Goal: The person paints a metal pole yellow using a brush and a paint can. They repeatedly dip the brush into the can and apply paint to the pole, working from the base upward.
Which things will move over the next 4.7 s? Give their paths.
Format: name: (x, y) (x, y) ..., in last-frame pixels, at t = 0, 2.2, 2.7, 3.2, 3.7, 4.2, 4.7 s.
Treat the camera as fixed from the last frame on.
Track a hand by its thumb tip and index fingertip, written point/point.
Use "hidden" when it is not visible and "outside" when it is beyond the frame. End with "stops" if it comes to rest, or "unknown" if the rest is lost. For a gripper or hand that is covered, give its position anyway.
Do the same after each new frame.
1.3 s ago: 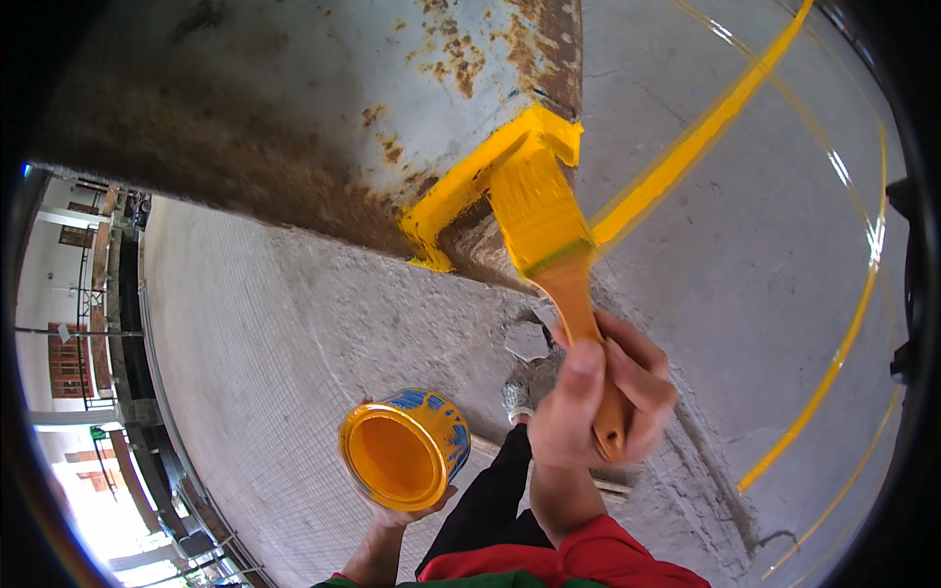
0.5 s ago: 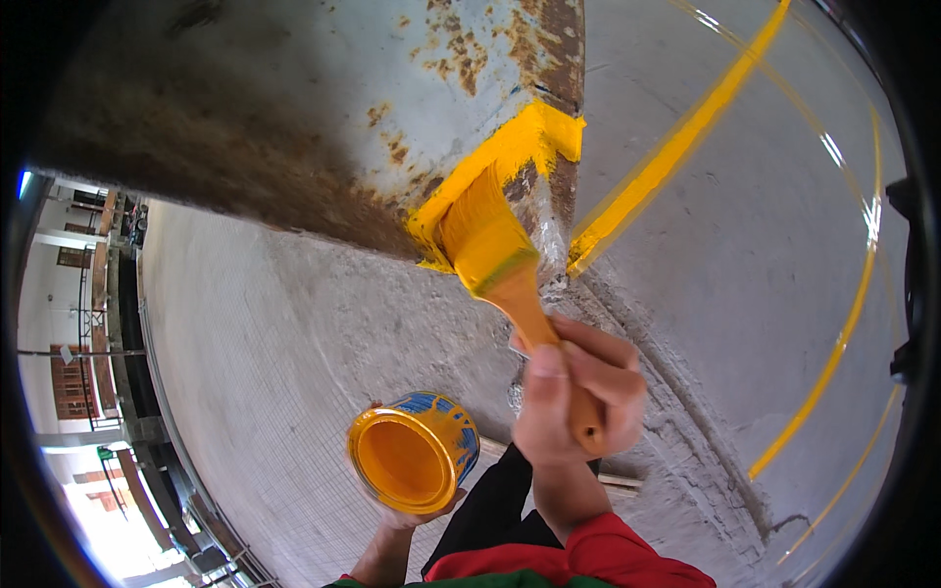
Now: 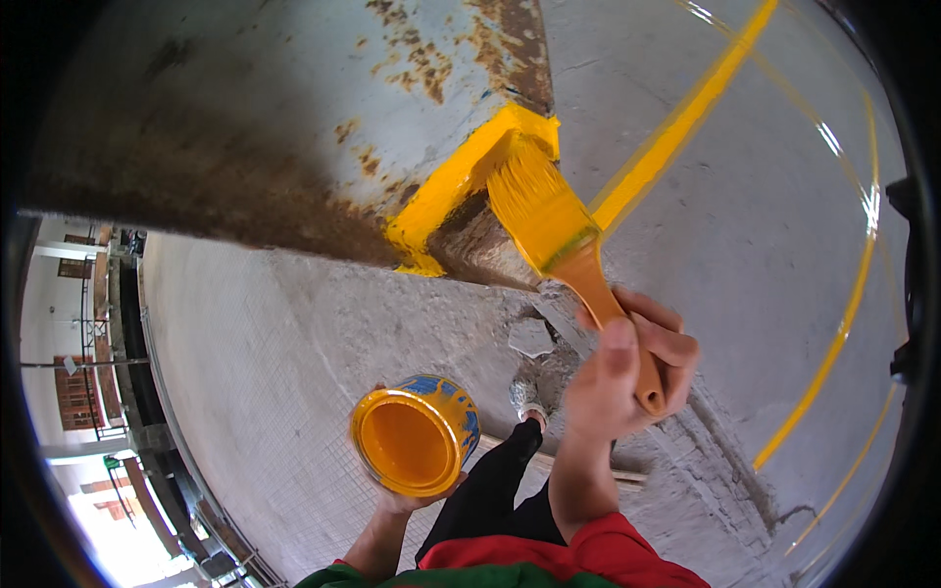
paintbrush with orange wooden handle: (578, 265) (470, 252) (465, 254) (468, 241) (473, 248) (477, 252) (459, 283)
right hand: (617, 334)/(634, 328) (523, 298)/(519, 256) (519, 297)/(517, 260) (524, 289)/(528, 249) (527, 300)/(532, 261) (532, 306)/(540, 270) (518, 334)/(519, 303)

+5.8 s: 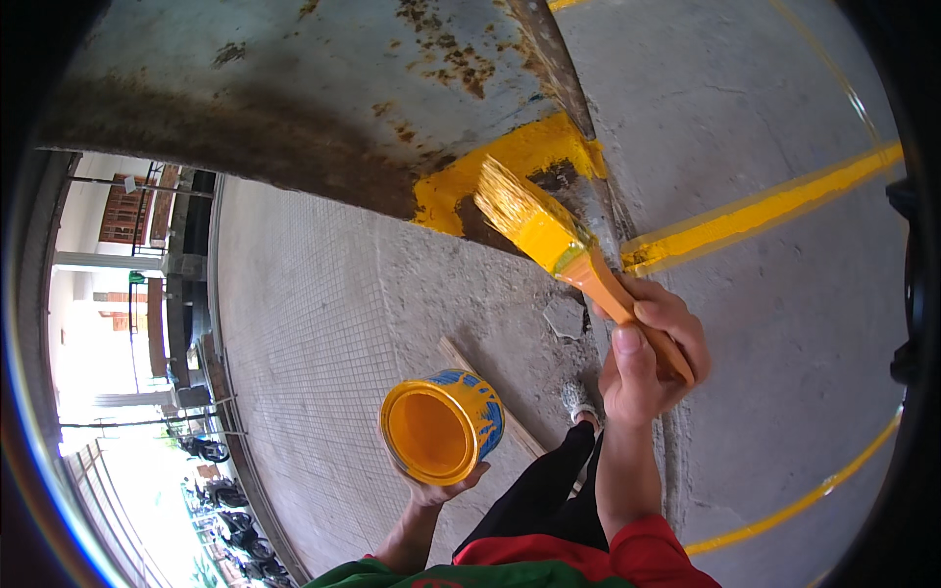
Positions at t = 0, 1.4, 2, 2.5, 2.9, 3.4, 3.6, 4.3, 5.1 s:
paintbrush with orange wooden handle: (582, 269) (524, 263) (543, 270) (541, 266) (561, 270) (586, 258) (575, 289) (576, 302) outside
open blue-labelled can of yellow paint: hidden hidden hidden hidden hidden (449, 438) (450, 441) (408, 438) (427, 500)
right hand: (602, 339)/(626, 308) (588, 276)/(589, 284) (594, 279)/(599, 291) (608, 277)/(608, 295) (620, 272)/(610, 287) (645, 273)/(633, 289) (626, 300)/(626, 308) (594, 353)/(609, 355) outside

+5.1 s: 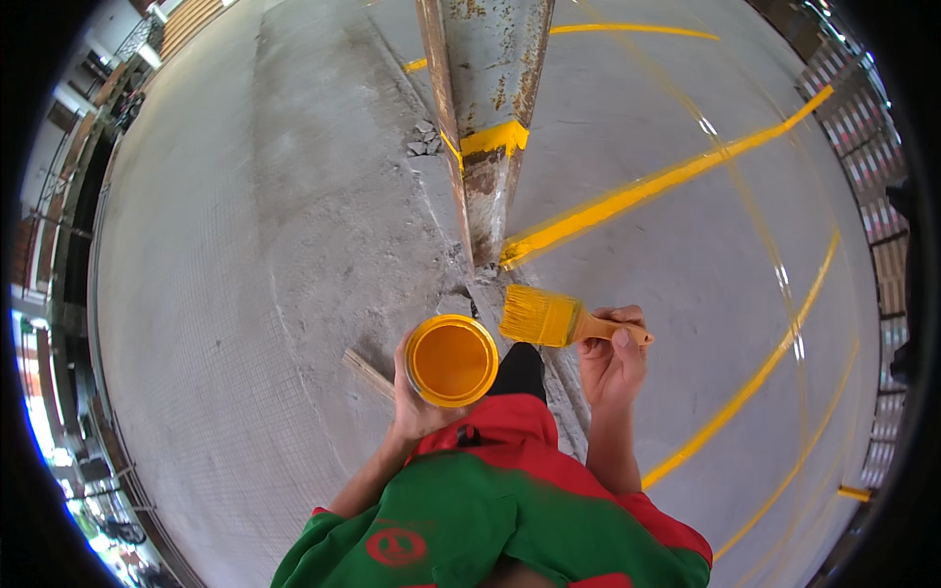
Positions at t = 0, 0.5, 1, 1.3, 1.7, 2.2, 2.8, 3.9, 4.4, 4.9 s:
paintbrush with orange wooden handle: (579, 323) (635, 303) (651, 295) (620, 312) (562, 326) (343, 347) (277, 242) (288, 123) (275, 154) (258, 131)
open blue-labelled can of yellow paint: (450, 360) (541, 331) (581, 306) (576, 310) (534, 320) (376, 347) (305, 262) (326, 134) (320, 160) (325, 163)
left hand: (483, 397)/(421, 330) (578, 369)/(494, 307) (613, 341)/(539, 275) (609, 344)/(534, 280) (570, 356)/(490, 294) (404, 385)/(345, 311) (319, 296)/(292, 228) (294, 163)/(347, 118) (295, 182)/(344, 136) (298, 184)/(350, 141)
right hand: (620, 335)/(617, 314) (651, 312)/(654, 290) (652, 311)/(658, 290) (621, 324)/(620, 308) (568, 341)/(562, 324) (349, 359)/(345, 343) (281, 253)/(283, 234) (284, 115)/(294, 121) (274, 146)/(280, 155) (246, 139)/(249, 138)

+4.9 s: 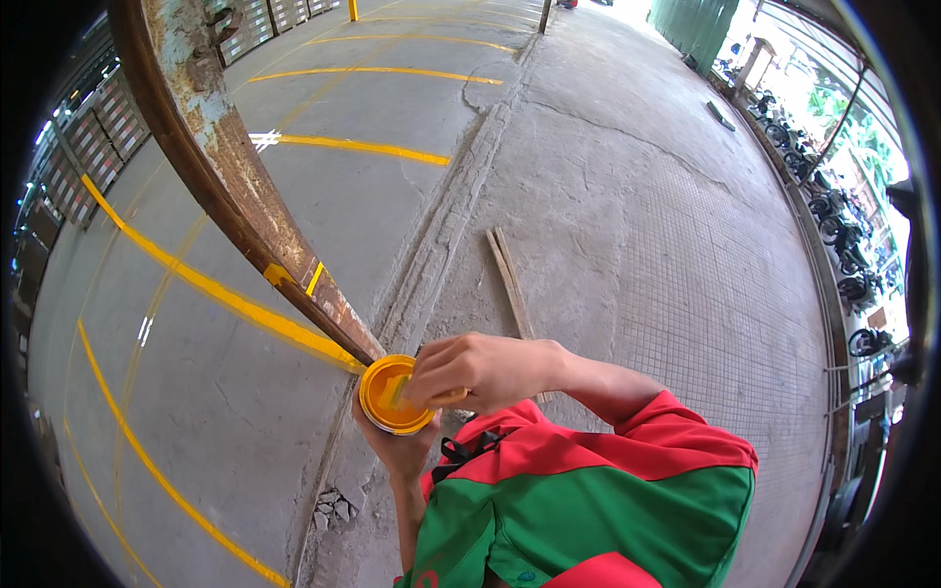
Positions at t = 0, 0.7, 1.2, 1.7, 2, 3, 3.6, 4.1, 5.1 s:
paintbrush with orange wooden handle: (413, 394) (421, 364) (424, 324) (419, 312) (419, 327) (366, 299) (362, 297) (349, 299) (362, 314)
open blue-labelled can of yellow paint: (397, 394) (398, 394) (377, 363) (393, 345) (388, 340) (377, 410) (367, 429) (369, 436) (377, 443)
left hand: (437, 412)/(360, 382) (434, 408)/(360, 385) (414, 374)/(345, 355) (421, 354)/(361, 345) (417, 348)/(356, 341) (413, 415)/(347, 408) (404, 438)/(336, 426) (407, 443)/(339, 434) (416, 450)/(346, 440)
right hand: (435, 407)/(428, 399) (442, 350)/(439, 339) (445, 312)/(453, 304) (433, 314)/(432, 302) (441, 333)/(433, 330) (386, 310)/(393, 303) (380, 310)/(388, 305) (372, 312)/(379, 308) (377, 324)/(387, 322)

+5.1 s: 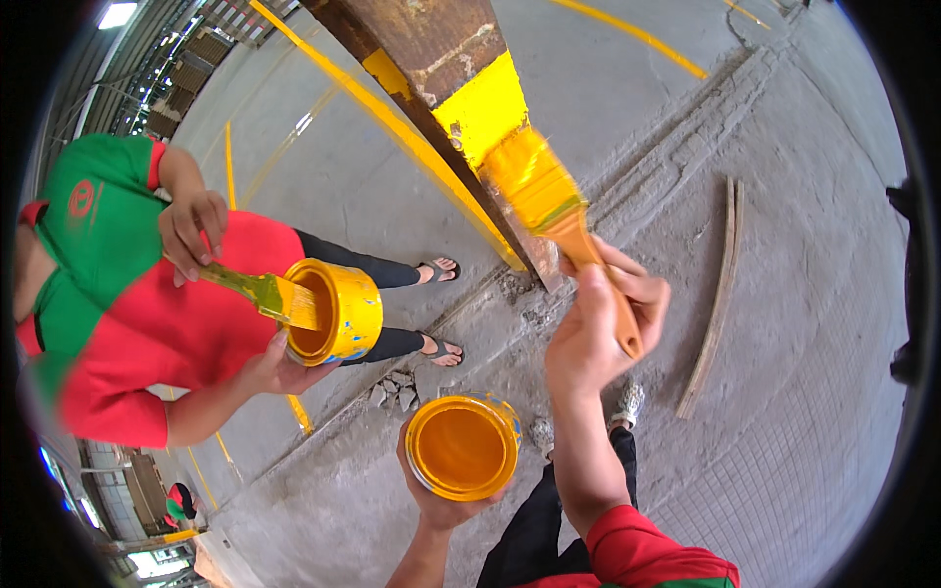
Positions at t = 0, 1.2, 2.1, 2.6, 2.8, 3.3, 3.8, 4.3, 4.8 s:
paintbrush with orange wooden handle: (566, 226) (606, 244) (609, 313) (607, 321) (611, 323) (624, 346) (381, 449) (356, 409) (334, 382)
open blue-labelled can of yellow paint: (462, 447) (486, 459) (333, 493) (325, 476) (321, 469) (308, 460) (302, 454) (298, 448) (299, 435)
left hand: (513, 485)/(415, 420) (547, 484)/(424, 447) (399, 515)/(283, 480) (380, 503)/(269, 454) (376, 496)/(268, 447) (365, 486)/(278, 439) (357, 483)/(275, 440) (357, 475)/(273, 429) (358, 461)/(268, 420)
right hand: (588, 265)/(611, 273) (636, 274)/(650, 271) (642, 327)/(648, 322) (638, 335)/(643, 329) (640, 336)/(644, 330) (658, 366)/(664, 355) (413, 488)/(420, 486) (385, 432)/(407, 412) (365, 414)/(387, 394)

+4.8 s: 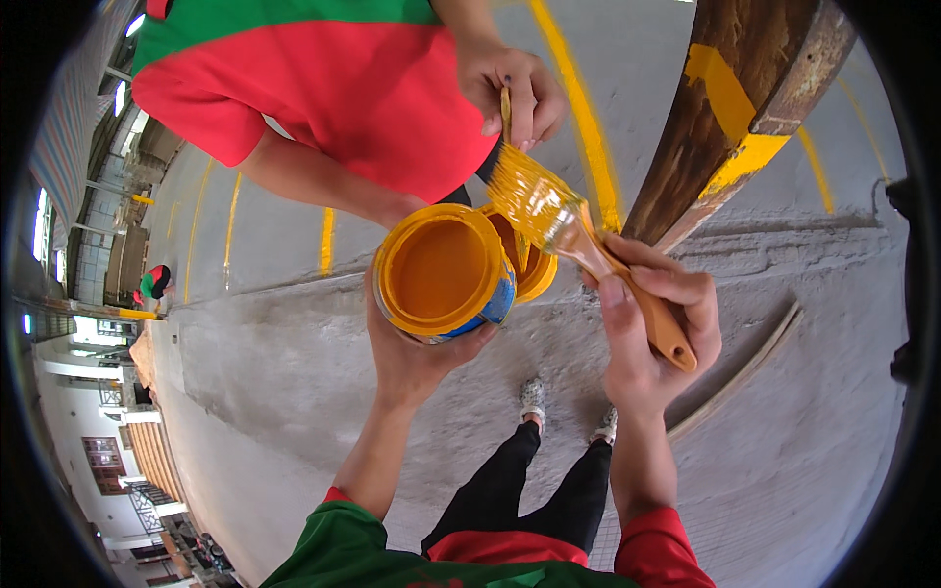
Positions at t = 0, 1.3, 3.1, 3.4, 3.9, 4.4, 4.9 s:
paintbrush with orange wooden handle: (585, 247) (567, 296) (576, 273) (582, 275) (541, 290) (521, 275) (535, 261)
open blue-labelled can of yellow paint: (443, 273) (444, 272) (427, 267) (431, 260) (422, 264) (413, 268) (424, 280)
left hand: (492, 326)/(410, 243) (494, 330)/(404, 240) (455, 325)/(403, 224) (459, 319)/(410, 217) (461, 318)/(393, 237) (450, 328)/(387, 241) (464, 337)/(393, 249)
right hand: (598, 287)/(632, 281) (580, 339)/(616, 338) (590, 306)/(611, 302) (599, 306)/(620, 303) (544, 324)/(573, 322) (522, 307)/(551, 308) (548, 301)/(581, 298)

